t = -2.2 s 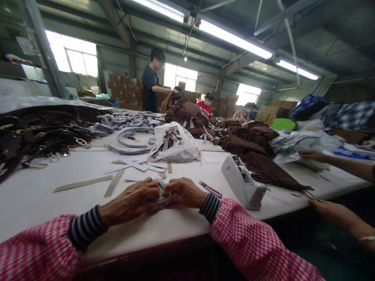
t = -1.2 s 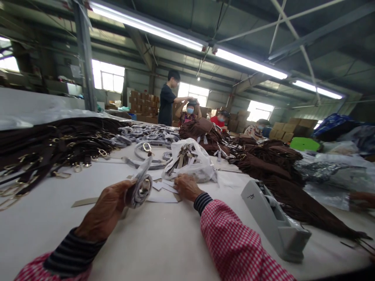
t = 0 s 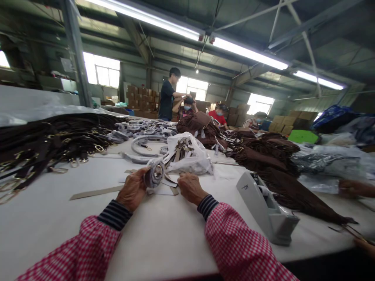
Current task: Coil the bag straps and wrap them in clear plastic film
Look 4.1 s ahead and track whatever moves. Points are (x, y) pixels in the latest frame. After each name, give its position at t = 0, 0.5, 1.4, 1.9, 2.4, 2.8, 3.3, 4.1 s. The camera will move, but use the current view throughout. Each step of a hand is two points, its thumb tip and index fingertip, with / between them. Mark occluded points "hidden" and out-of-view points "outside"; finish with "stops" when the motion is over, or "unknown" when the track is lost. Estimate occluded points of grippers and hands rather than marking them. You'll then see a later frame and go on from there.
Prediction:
film-wrapped bag strap with metal clasp: (155, 175) (157, 177) (160, 178) (160, 179) (160, 179) (161, 179) (167, 182) (173, 187)
tan and white paper strip: (171, 180) (176, 181) (183, 195) (183, 194) (188, 189) (184, 186) (181, 190) (184, 200)
left hand: (153, 168)/(154, 164) (153, 170)/(156, 165) (155, 172)/(160, 167) (156, 173)/(161, 167) (155, 173)/(161, 168) (155, 173)/(160, 169) (161, 175)/(167, 171) (173, 183)/(173, 187)
right hand: (182, 185)/(180, 187) (185, 185)/(184, 187) (192, 205)/(196, 204) (192, 201)/(197, 204) (196, 197)/(195, 200) (197, 201)/(192, 197) (192, 202)/(188, 205) (191, 196)/(186, 189)

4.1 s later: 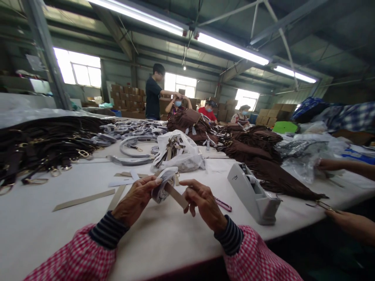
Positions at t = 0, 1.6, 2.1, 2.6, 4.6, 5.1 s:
film-wrapped bag strap with metal clasp: (165, 184) hidden (185, 198) (174, 195) hidden hidden
tan and white paper strip: (176, 196) hidden (187, 197) (180, 200) hidden hidden

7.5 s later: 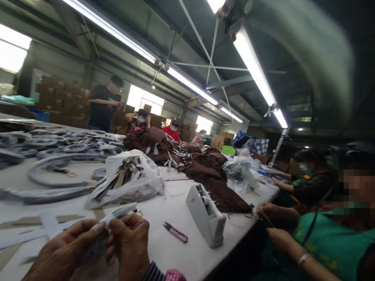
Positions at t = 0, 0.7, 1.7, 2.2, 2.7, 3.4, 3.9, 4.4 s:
film-wrapped bag strap with metal clasp: (108, 226) (107, 231) (112, 245) (88, 108) (75, 129) (55, 161) stops
film-wrapped bag strap with metal clasp: (38, 176) (38, 176) (38, 176) (38, 176) (83, 148) outside (114, 246) (197, 261)
tan and white paper strip: (108, 221) (107, 223) (114, 240) (86, 108) hidden hidden hidden hidden
right hand: (113, 219)/(117, 228) (108, 231)/(121, 239) (128, 233)/(118, 236) (136, 259)/(128, 255) (128, 256)/(126, 256) outside unknown

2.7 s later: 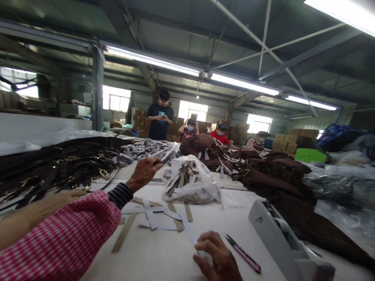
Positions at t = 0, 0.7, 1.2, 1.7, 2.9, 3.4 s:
film-wrapped bag strap with metal clasp: (153, 141) (145, 163) stops
film-wrapped bag strap with metal clasp: (164, 155) outside (188, 241) outside outside outside
left hand: (163, 164)/(162, 167) (159, 177)/(171, 186) (176, 171)/(176, 173) (255, 275)/(247, 274) outside outside
right hand: (196, 255)/(194, 254) outside unknown

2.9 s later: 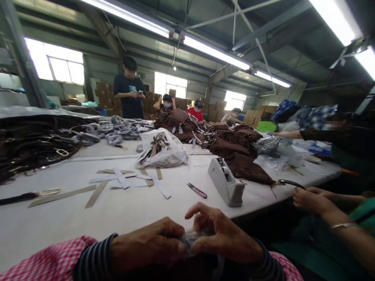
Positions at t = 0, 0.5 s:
film-wrapped bag strap with metal clasp: (190, 242) (166, 227)
left hand: (191, 248)/(186, 263) (153, 249)/(157, 256)
right hand: (191, 257)/(187, 225) (198, 197)/(187, 194)

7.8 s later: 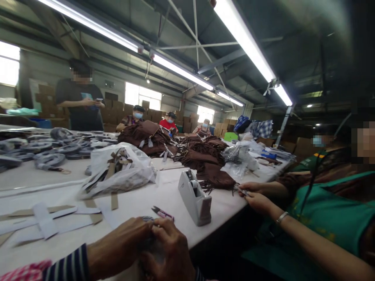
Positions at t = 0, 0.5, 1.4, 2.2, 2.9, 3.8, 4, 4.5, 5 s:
film-wrapped bag strap with metal clasp: (150, 234) (141, 235) (134, 241) (127, 243) (122, 242) (69, 191) (72, 191) (85, 200) (88, 201)
tan and white paper strip: (114, 201) (114, 201) (114, 201) (114, 201) (114, 201) (114, 198) (124, 199) (123, 204) (117, 213)
left hand: (140, 244)/(160, 238) (132, 255)/(141, 255) (127, 246)/(129, 247) (120, 266)/(115, 271) (112, 273)/(117, 265) (66, 187)/(69, 197) (68, 189)/(72, 198) (75, 195)/(79, 203) (77, 198)/(84, 203)
right hand: (139, 259)/(145, 228) (134, 267)/(140, 238) (136, 259)/(135, 243) (143, 242)/(135, 245) (138, 240)/(130, 228) (112, 198)/(117, 195) (122, 197)/(125, 196) (133, 206)/(133, 210) (115, 216)/(121, 217)

